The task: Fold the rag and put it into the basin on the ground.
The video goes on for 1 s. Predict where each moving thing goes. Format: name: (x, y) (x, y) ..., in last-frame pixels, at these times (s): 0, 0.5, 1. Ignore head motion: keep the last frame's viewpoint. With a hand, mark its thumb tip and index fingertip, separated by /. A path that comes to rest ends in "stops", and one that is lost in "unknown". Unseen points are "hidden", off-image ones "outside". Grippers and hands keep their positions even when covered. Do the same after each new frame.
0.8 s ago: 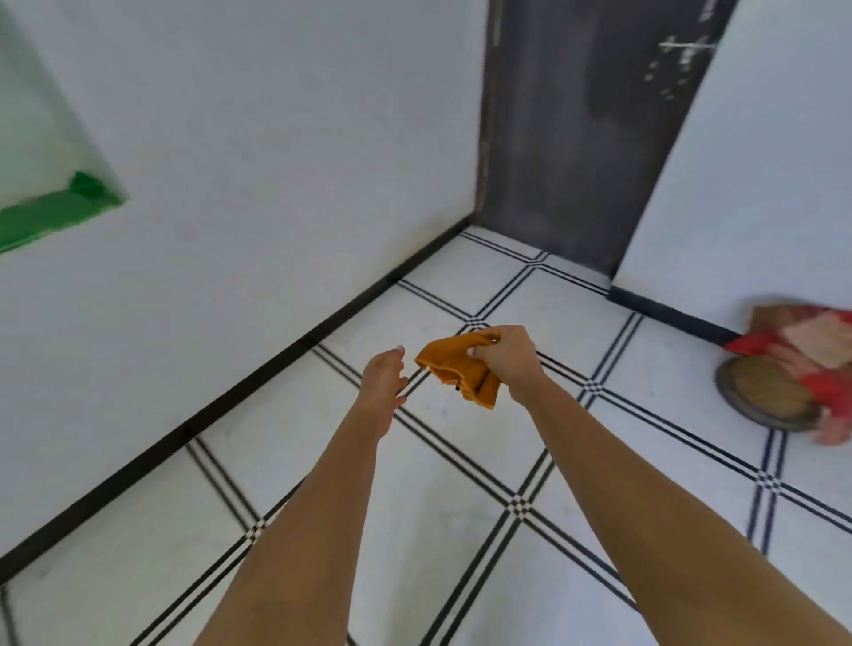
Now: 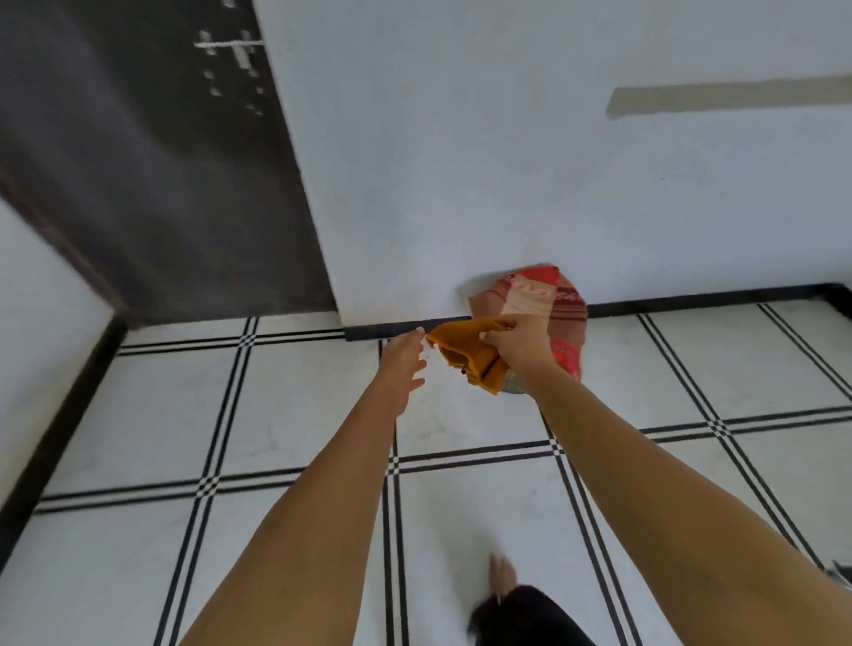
orange rag: (470, 352) (523, 249) (520, 291)
left hand: (422, 329)/(419, 335) (495, 238)/(491, 251) (507, 285)/(513, 291)
right hand: (484, 335)/(481, 325) (534, 242)/(532, 234) (525, 294)/(529, 296)

